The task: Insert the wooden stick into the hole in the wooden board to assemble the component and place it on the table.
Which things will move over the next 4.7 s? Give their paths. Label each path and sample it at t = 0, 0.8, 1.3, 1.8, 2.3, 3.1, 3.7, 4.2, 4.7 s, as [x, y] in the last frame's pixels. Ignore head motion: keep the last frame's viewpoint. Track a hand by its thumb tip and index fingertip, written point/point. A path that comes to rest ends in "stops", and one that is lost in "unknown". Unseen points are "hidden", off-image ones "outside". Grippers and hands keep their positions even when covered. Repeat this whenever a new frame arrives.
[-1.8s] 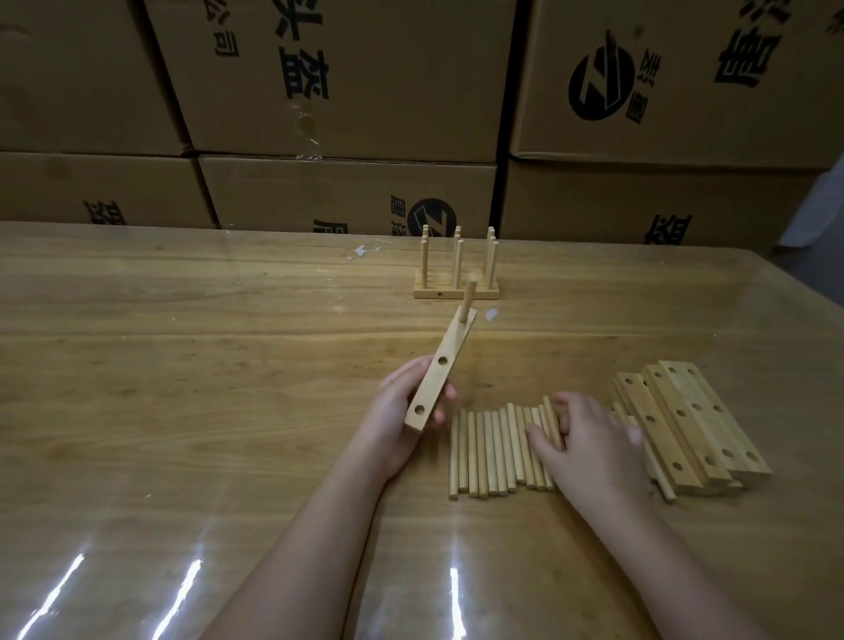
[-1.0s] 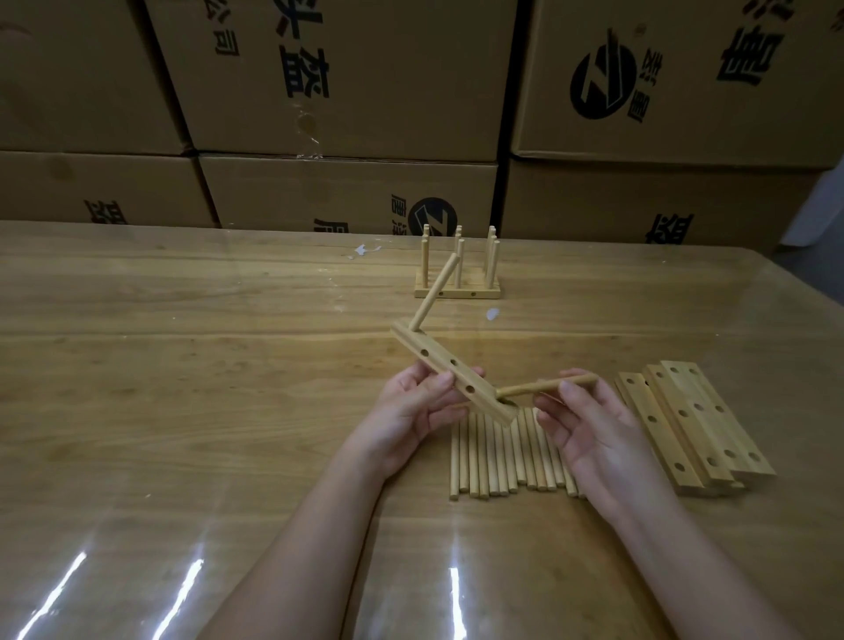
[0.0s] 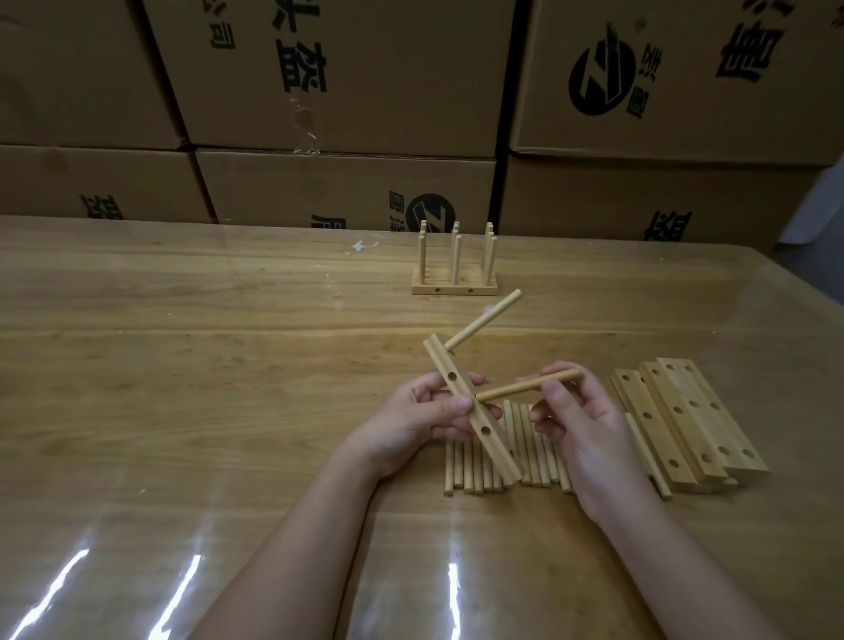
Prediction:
wooden board with holes: [472, 408] [474, 422] [461, 388] [440, 366] [438, 364] [424, 352] [438, 364] [439, 367] [443, 374]
light wooden stick: [483, 321] [499, 339] [448, 307] [407, 300] [406, 300] [372, 301] [400, 320] [412, 317] [420, 314]
darker wooden stick: [529, 385] [526, 391] [492, 343] [453, 316] [452, 315] [423, 308] [455, 336] [460, 335] [470, 340]
light wooden stick: hidden hidden hidden hidden hidden [512, 401] [527, 379] [527, 386] [527, 392]
left hand: [475, 402]/[482, 381] [478, 412]/[490, 391] [459, 385]/[468, 369] [432, 361]/[438, 350] [431, 356]/[433, 349] [421, 351]/[431, 337] [437, 362]/[443, 346] [440, 364]/[444, 348] [444, 365]/[449, 350]
right hand: [545, 386]/[539, 375] [535, 387]/[528, 384] [587, 369]/[570, 361] [498, 423]/[494, 394] [435, 498]/[427, 436] [505, 414]/[500, 405] [552, 387]/[540, 374] [549, 393]/[535, 379] [553, 393]/[537, 382]

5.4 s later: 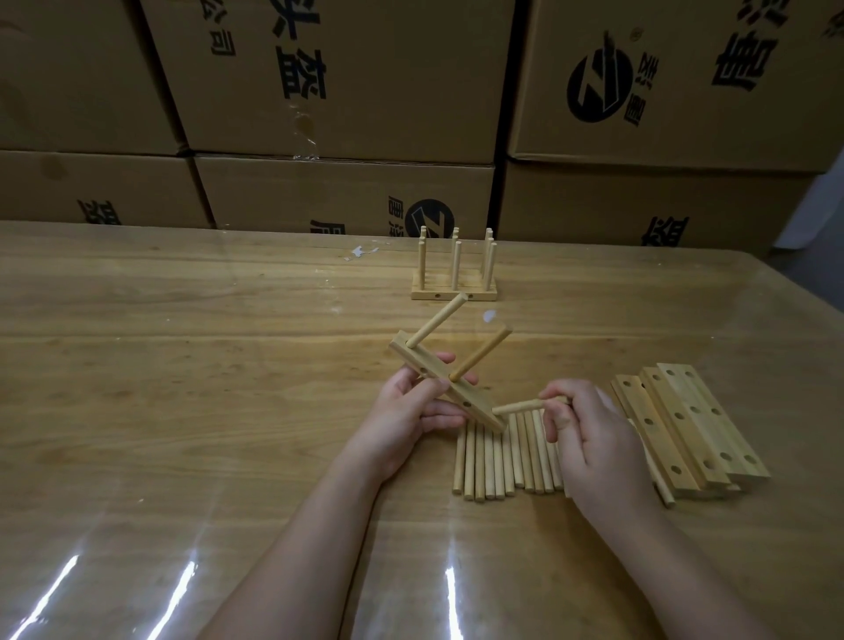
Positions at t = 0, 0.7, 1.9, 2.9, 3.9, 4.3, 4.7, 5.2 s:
wooden board with holes: [448, 383] [454, 392] [454, 387] [467, 394] [464, 379] [494, 374] [473, 393] [473, 393]
light wooden stick: [437, 322] [451, 322] [453, 323] [447, 322] [417, 314] [445, 316] [414, 336] [413, 338]
darker wooden stick: [480, 354] [488, 362] [491, 362] [496, 352] [476, 326] [503, 325] [471, 341] [470, 343]
light wooden stick: [530, 405] [527, 412] [531, 409] [548, 383] [530, 340] [557, 333] [525, 346] [524, 348]
left hand: [449, 381]/[455, 359] [454, 386]/[459, 369] [457, 386]/[461, 368] [469, 395]/[478, 384] [450, 372]/[462, 365] [415, 356]/[428, 345] [412, 353]/[425, 348] [412, 354]/[429, 360]
right hand: [558, 398]/[538, 397] [543, 398]/[532, 403] [545, 401]/[531, 396] [530, 401]/[512, 403] [526, 399]/[528, 378] [561, 385]/[562, 367] [531, 402]/[530, 382] [531, 403]/[526, 384]

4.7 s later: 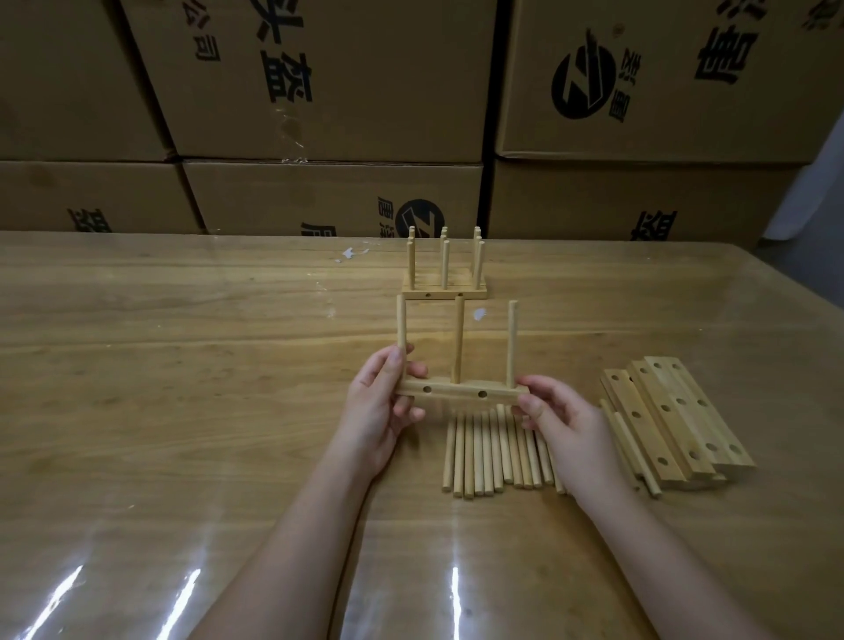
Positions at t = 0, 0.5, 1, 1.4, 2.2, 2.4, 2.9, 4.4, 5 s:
wooden board with holes: [462, 391] [462, 391] [484, 377] [492, 375] [488, 381] [487, 378] [481, 379] [442, 300] [443, 300]
light wooden stick: [401, 335] [400, 338] [430, 326] [436, 331] [419, 341] [426, 339] [423, 336] [409, 269] [408, 269]
darker wooden stick: [458, 339] [457, 341] [486, 329] [490, 332] [479, 340] [483, 337] [477, 335] [444, 271] [444, 271]
light wooden stick: [512, 343] [511, 344] [542, 331] [546, 330] [536, 338] [541, 335] [532, 333] [477, 273] [478, 272]
left hand: [400, 353]/[414, 348] [400, 353]/[418, 359] [435, 375]/[432, 354] [433, 391]/[431, 361] [427, 379]/[428, 360] [440, 386]/[429, 357] [421, 387]/[420, 362] [423, 301]/[396, 288] [424, 297]/[394, 294]
right hand: [519, 398]/[516, 378] [519, 399]/[513, 380] [550, 383]/[545, 362] [558, 380]/[548, 357] [551, 386]/[540, 363] [552, 385]/[544, 362] [543, 384]/[542, 358] [525, 391]/[518, 392] [525, 390]/[516, 390]

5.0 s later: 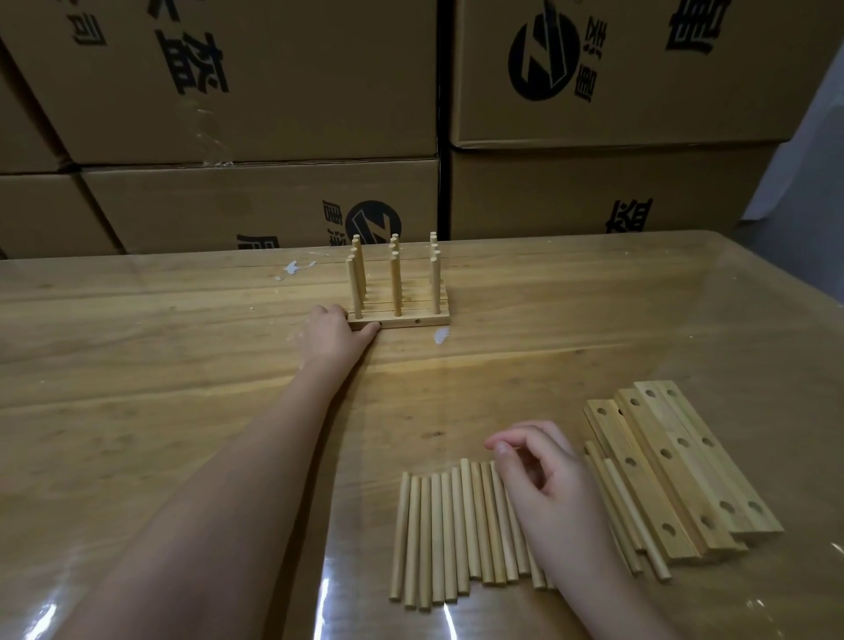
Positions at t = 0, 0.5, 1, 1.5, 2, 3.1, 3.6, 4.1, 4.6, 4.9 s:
wooden board with holes: [674, 470] [674, 470] [674, 470] [663, 469] [584, 432] [390, 492] [297, 444] [304, 444] [325, 449] [344, 453]
light wooden stick: hidden hidden hidden hidden hidden hidden hidden [403, 549] [427, 518] [445, 458]
left hand: [376, 319]/[342, 316] [377, 321]/[340, 310] [365, 412]/[370, 403] [398, 475]/[394, 472] [387, 467]/[390, 472] [391, 489]/[399, 442] [303, 419]/[336, 416] [310, 419]/[344, 417] [326, 423]/[354, 421] [337, 429]/[356, 400]
right hand: [493, 446]/[480, 451] [493, 448]/[480, 453] [504, 444]/[487, 443] [565, 453]/[608, 417] [583, 450]/[577, 398] [431, 537]/[403, 498] [373, 627]/[370, 508] [396, 563]/[373, 512] [418, 523]/[397, 514] [478, 477]/[462, 469]

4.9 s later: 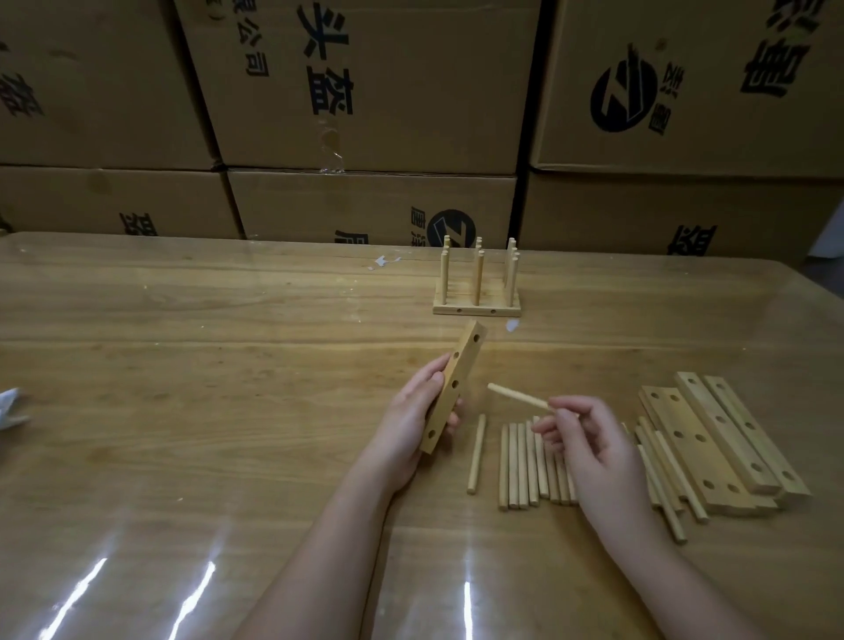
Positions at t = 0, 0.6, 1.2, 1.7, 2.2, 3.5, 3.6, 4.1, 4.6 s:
wooden board with holes: [454, 387] [472, 400] [475, 401] [477, 401] [478, 402] [475, 405] [476, 406] [469, 398] [435, 384]
light wooden stick: [530, 400] [551, 383] [550, 388] [547, 394] [549, 396] [549, 395] [550, 396] [536, 366] [479, 322]
left hand: [442, 374]/[459, 354] [461, 391]/[480, 374] [464, 391]/[485, 374] [466, 393]/[488, 375] [466, 394]/[489, 378] [467, 395]/[488, 375] [468, 395]/[489, 377] [457, 384]/[477, 369] [427, 368]/[445, 361]
right hand: [555, 416]/[544, 407] [578, 405]/[574, 397] [572, 411]/[558, 397] [570, 416]/[557, 407] [572, 417]/[555, 425] [574, 415]/[571, 439] [576, 416]/[570, 440] [577, 413]/[564, 412] [470, 500]/[463, 483]

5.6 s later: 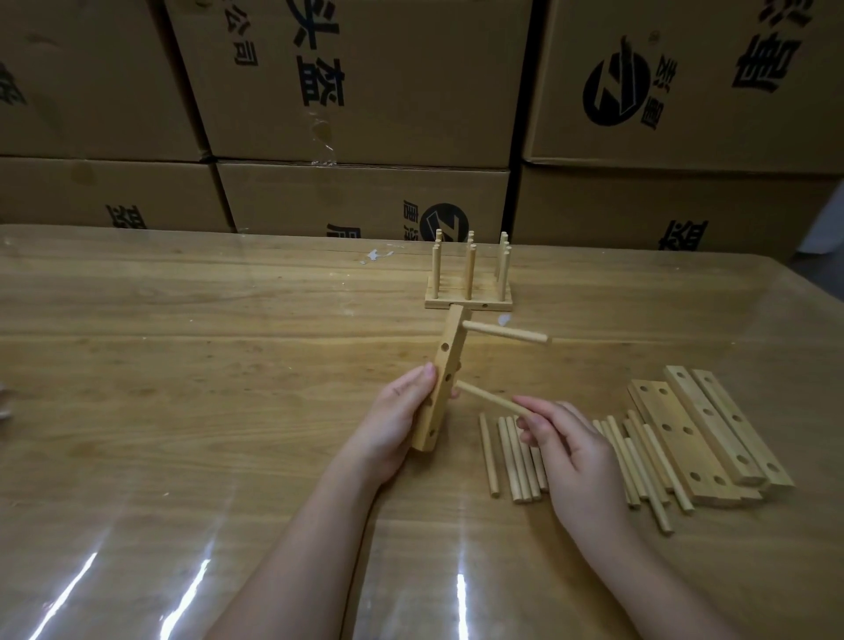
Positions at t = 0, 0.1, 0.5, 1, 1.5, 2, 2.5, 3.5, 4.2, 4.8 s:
wooden board with holes: [442, 377] [445, 380] [449, 387] [460, 401] [461, 403] [451, 397] [454, 403] [426, 369] [420, 359] [436, 364]
light wooden stick: [506, 333] [495, 318] [516, 335] [528, 349] [531, 353] [520, 348] [519, 350] [445, 293] [406, 287] [450, 292]
light wooden stick: [496, 400] [496, 402] [496, 402] [509, 408] [510, 411] [505, 404] [507, 406] [459, 336] [445, 333] [478, 347]
light wooden stick: [489, 454] [489, 454] [489, 454] [489, 454] [489, 454] [489, 454] [489, 454] [467, 463] [506, 419] [507, 416]
left hand: [437, 369]/[465, 376] [441, 373]/[467, 376] [451, 381]/[473, 382] [465, 396]/[479, 395] [467, 398]/[478, 402] [453, 392]/[467, 397] [457, 396]/[471, 402] [419, 359]/[441, 363] [415, 358]/[436, 350] [433, 368]/[451, 356]
right hand: [530, 419]/[510, 398] [531, 420]/[511, 398] [529, 416]/[511, 395] [536, 417]/[525, 396] [535, 419]/[524, 403] [549, 409]/[539, 413] [551, 414]/[543, 420] [481, 469]/[462, 436] [535, 414]/[523, 406] [534, 420]/[514, 406]

